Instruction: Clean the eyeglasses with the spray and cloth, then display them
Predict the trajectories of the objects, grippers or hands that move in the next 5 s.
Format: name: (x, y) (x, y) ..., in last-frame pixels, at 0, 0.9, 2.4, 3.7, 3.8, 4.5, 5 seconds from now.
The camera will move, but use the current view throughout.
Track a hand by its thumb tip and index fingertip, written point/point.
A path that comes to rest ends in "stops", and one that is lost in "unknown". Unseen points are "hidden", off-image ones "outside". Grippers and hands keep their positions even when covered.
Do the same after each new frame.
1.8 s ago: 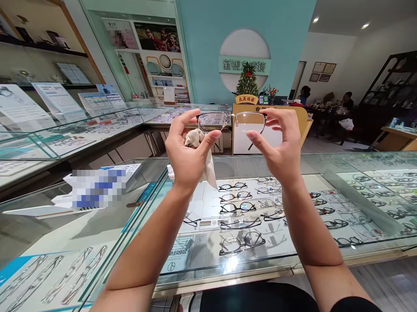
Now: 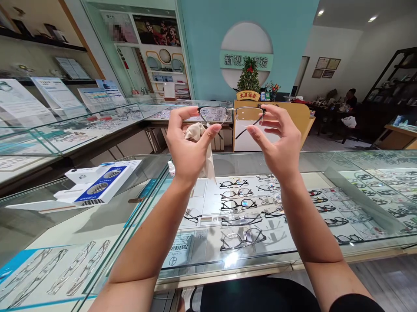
left hand: (223, 128)/(198, 111) (226, 129)/(191, 103) (221, 137)/(188, 103) (215, 137)/(192, 105) (215, 139)/(193, 104) (220, 140)/(198, 106) (223, 140)/(197, 105)
right hand: (249, 127)/(255, 102) (242, 132)/(251, 100) (243, 130)/(253, 100) (243, 130)/(255, 98) (243, 130)/(256, 97) (256, 117)/(254, 103) (266, 112)/(255, 108)

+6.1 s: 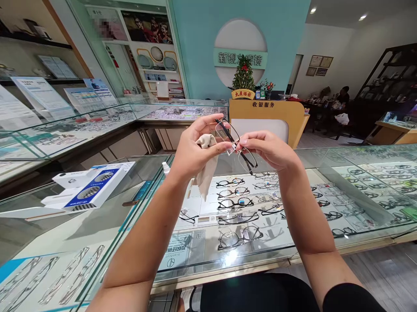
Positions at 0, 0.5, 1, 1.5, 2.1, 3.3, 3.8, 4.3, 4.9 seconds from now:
black half-rim eyeglasses: (235, 146) (254, 140) (301, 214) (303, 223) (297, 225) (281, 216) (278, 211) stops
left hand: (236, 146)/(224, 118) (228, 143)/(222, 134) (231, 150)/(230, 141) (240, 155)/(230, 148) (244, 157)/(231, 148) (244, 157)/(231, 150) (239, 155)/(230, 150) stops
right hand: (236, 143)/(238, 150) (254, 142)/(253, 143) (301, 215)/(300, 217) (303, 216)/(305, 227) (298, 215)/(298, 228) (287, 211)/(284, 212) (284, 205)/(281, 204) (287, 208)/(283, 209) (287, 206)/(282, 208)

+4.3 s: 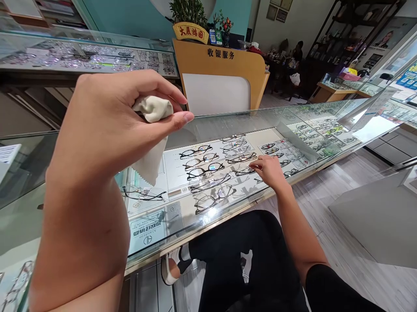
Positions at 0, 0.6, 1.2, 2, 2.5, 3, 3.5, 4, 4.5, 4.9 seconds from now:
thin black eyeglasses with tag: hidden hidden (243, 152) (203, 118) (194, 118) (183, 115) (174, 106) (174, 102) (176, 105) (158, 81)
beige cleaning cloth: (152, 133) (151, 133) (146, 134) (150, 147) (154, 149) (145, 142) (128, 138) (127, 138) (131, 142) (110, 136)
left hand: (194, 113)/(182, 108) (194, 113)/(183, 109) (191, 114)/(182, 110) (189, 117)/(183, 127) (194, 126)/(186, 127) (184, 119)/(177, 120) (170, 112)/(163, 113) (169, 108)/(162, 113) (175, 109)/(167, 112) (160, 84)/(152, 97)
right hand: (252, 166)/(249, 168) (252, 165)/(248, 167) (246, 155)/(242, 157) (209, 122)/(204, 122) (204, 122)/(190, 125) (212, 154)/(206, 151) (217, 197)/(219, 198) (213, 187)/(214, 189) (197, 145)/(196, 144) (155, 85)/(170, 100)

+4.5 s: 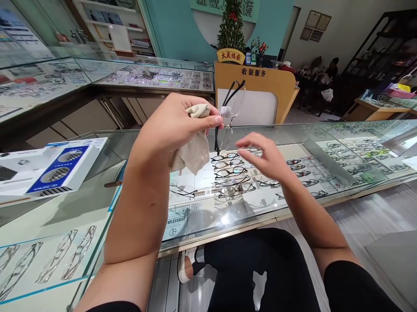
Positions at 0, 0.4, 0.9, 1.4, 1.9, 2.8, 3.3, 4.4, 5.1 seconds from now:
thin black eyeglasses with tag: (227, 118) (222, 101) (245, 116) (246, 92) (265, 75) (259, 77) (248, 86) (235, 95) (222, 111)
beige cleaning cloth: (194, 144) (184, 136) (180, 117) (218, 138) (190, 147) (196, 160) stops
small spray bottle: (157, 141) (157, 141) (157, 141) (157, 141) (156, 147) (156, 151) hidden (199, 99) (202, 112)
left hand: (226, 121)/(218, 123) (223, 103)/(213, 111) (200, 99)/(200, 102) (232, 127)/(240, 120) (209, 131)/(209, 113) (171, 144)/(158, 139) unknown
right hand: (235, 152)/(233, 151) (224, 104)/(226, 114) (247, 112)/(254, 122) (253, 87)/(249, 103) (266, 72)/(262, 85) (262, 75)/(253, 92) (249, 81)/(247, 95) (234, 89)/(234, 101) (213, 106)/(219, 116)

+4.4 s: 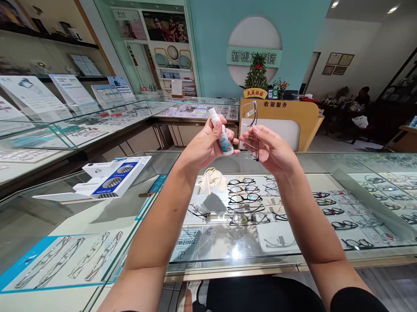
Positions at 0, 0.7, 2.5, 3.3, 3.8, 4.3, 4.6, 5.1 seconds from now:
thin black eyeglasses with tag: (251, 130) (241, 141) (250, 135) (251, 134) (251, 131) (252, 131) (250, 132) (249, 132)
beige cleaning cloth: (212, 181) (212, 181) (212, 181) (212, 181) (219, 181) (219, 180) (219, 171) hidden
small spray bottle: (222, 134) (224, 141) hidden (193, 163) stops
left hand: (225, 117)/(226, 123) (228, 121)/(228, 142) unknown
right hand: (250, 126)/(251, 134) (233, 138)/(238, 145) (243, 128)/(248, 135) (244, 126)/(249, 133) (244, 125)/(248, 133) (244, 122)/(249, 133) (242, 123)/(248, 133) (245, 126)/(247, 134)

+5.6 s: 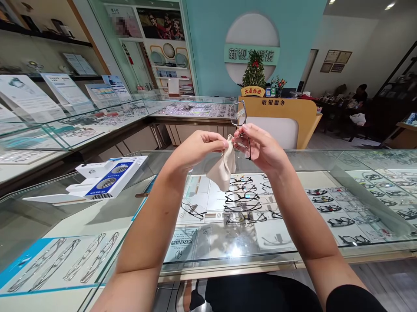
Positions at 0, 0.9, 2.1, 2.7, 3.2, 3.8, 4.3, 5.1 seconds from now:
thin black eyeglasses with tag: (241, 129) (233, 135) (238, 135) (238, 135) (237, 139) (238, 138) (238, 139) (234, 155)
beige cleaning cloth: (223, 166) (228, 165) (213, 166) (219, 148) hidden hidden hidden (205, 167)
left hand: (231, 145)/(228, 151) (236, 148)/(230, 147) (231, 140)/(225, 149) (230, 148)/(230, 125) (216, 146)/(199, 130) (224, 143)/(218, 136) (221, 139)/(216, 140) (231, 139)/(222, 138)
right hand: (240, 123)/(242, 133) (232, 134)/(235, 143) (236, 133)/(241, 142) (238, 133)/(242, 141) (234, 137)/(241, 144) (235, 136)/(243, 144) (235, 136)/(243, 144) (227, 151)/(232, 157)

